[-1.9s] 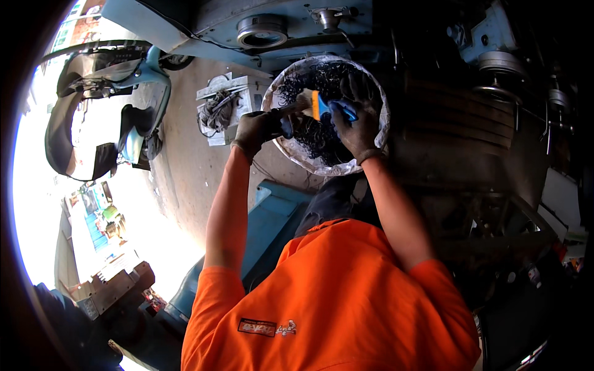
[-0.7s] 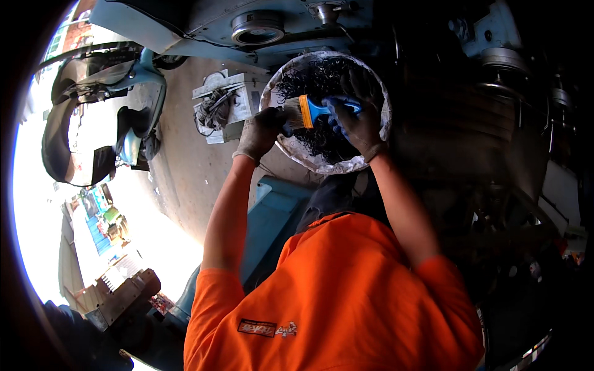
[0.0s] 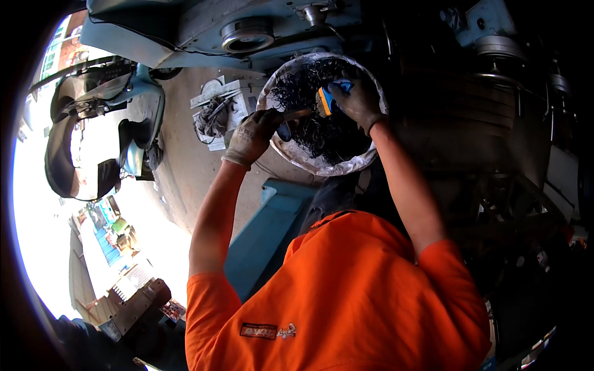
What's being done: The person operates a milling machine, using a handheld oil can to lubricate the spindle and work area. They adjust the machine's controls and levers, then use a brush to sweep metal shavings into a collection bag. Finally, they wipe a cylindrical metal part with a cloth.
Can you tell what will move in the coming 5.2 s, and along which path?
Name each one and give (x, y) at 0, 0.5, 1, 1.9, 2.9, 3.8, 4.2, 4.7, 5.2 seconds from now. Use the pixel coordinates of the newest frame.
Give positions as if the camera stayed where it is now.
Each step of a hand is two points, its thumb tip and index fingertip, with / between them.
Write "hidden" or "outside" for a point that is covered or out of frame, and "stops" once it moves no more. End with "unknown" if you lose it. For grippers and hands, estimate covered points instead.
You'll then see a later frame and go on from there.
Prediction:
paintbrush with blue handle and orange band: (326, 100) (302, 107) (317, 95) (321, 104) (309, 145) (308, 92) (304, 114) (321, 85) (323, 95)
cylindrical steel shaft: (290, 116) (275, 117) (277, 122) (278, 115) (293, 90) (295, 121) (293, 134) (293, 132) (271, 129)
left hand: (275, 124)/(279, 115) (266, 126)/(273, 117) (257, 130)/(268, 122) (255, 120)/(260, 124) (299, 128)/(291, 116) (291, 143)/(292, 141) (294, 149)/(299, 148) (301, 154)/(301, 152) (284, 156)/(286, 149)
right hand: (332, 87)/(340, 79) (336, 84)/(336, 78) (330, 66)/(328, 66) (334, 95)/(341, 79) (297, 106)/(303, 103) (310, 85)/(315, 80) (327, 104)/(330, 93) (342, 83)/(342, 74) (348, 107)/(356, 91)

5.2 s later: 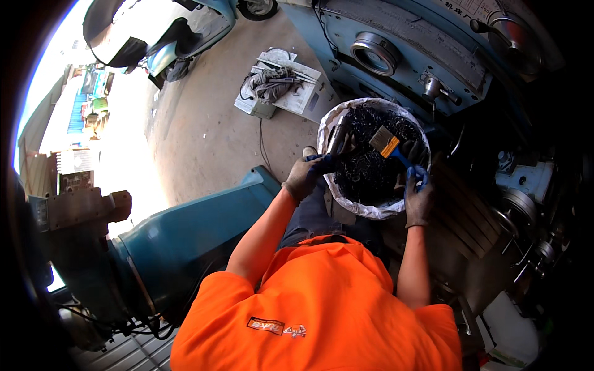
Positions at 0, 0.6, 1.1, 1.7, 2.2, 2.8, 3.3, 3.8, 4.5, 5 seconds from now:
cylindrical steel shaft: (337, 139) (354, 152) (356, 158) (281, 94) hidden hidden hidden hidden hidden hidden
cylindrical steel shaft: (288, 81) (288, 81) (288, 81) (288, 81) (288, 81) (301, 96) (304, 91) hidden hidden hidden
gray cloth rag: (270, 85) (270, 85) (267, 84) (244, 76) (249, 79) (232, 78) (200, 74) (200, 81) (147, 99) (126, 130)
left hand: (330, 168)/(335, 164) (299, 123)/(301, 119) (246, 76)/(245, 75) (222, 74)/(234, 76) (238, 88)/(242, 88) (226, 81)/(234, 78) (201, 70)/(210, 67) (190, 76)/(199, 74) (152, 92)/(152, 101) (126, 127)/(128, 134)
right hand: (405, 171)/(415, 163) (345, 155)/(339, 155) (346, 163)/(342, 161) (270, 98)/(272, 102) (237, 94)/(242, 91) (294, 94)/(296, 106) (292, 91)/(305, 99) (205, 107)/(212, 104) (140, 104)/(142, 110) (122, 134)/(126, 141)

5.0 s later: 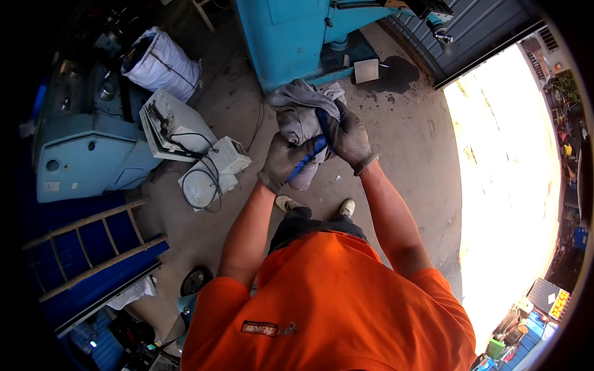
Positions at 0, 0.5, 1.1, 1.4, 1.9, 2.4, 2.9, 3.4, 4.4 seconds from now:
cylindrical steel shaft: hidden (405, 157) hidden hidden hidden (410, 129) (432, 117) (434, 121) hidden
gray cloth rag: (304, 119) (390, 140) (405, 127) (387, 130) (394, 110) (389, 129) (417, 139) (401, 135) (393, 148)
left hand: (316, 140)/(315, 119) (379, 152)/(382, 142) (405, 158)/(407, 140) (391, 167)/(395, 144) (369, 96)/(379, 95) (375, 107)/(390, 105) (412, 136)/(412, 136) (409, 138)/(407, 132) (391, 155)/(390, 129)
right hand: (323, 115)/(325, 103) (411, 139)/(409, 125) (402, 141)/(415, 123) (409, 115)/(405, 111) (408, 117)/(410, 112) (426, 129)/(419, 119) (448, 125)/(438, 116) (410, 126)/(413, 117) (411, 131)/(410, 112)

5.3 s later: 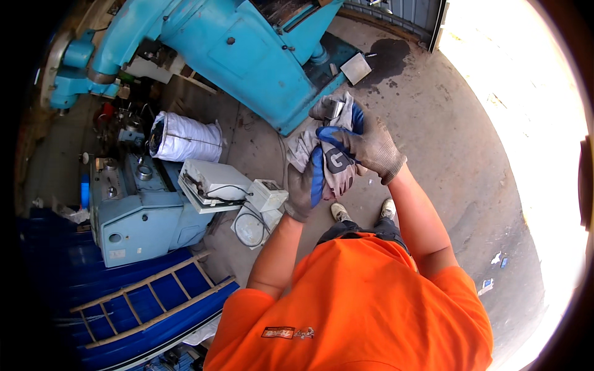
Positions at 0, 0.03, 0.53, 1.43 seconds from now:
gray cloth rag: (329, 151) (328, 146) (316, 157) (320, 163)
left hand: (317, 154)/(321, 136) (321, 157)/(321, 137) (275, 134)/(289, 123) (295, 148)/(306, 136)
right hand: (325, 136)/(330, 107) (324, 131)/(328, 108) (347, 137)/(335, 141) (349, 142)/(317, 154)

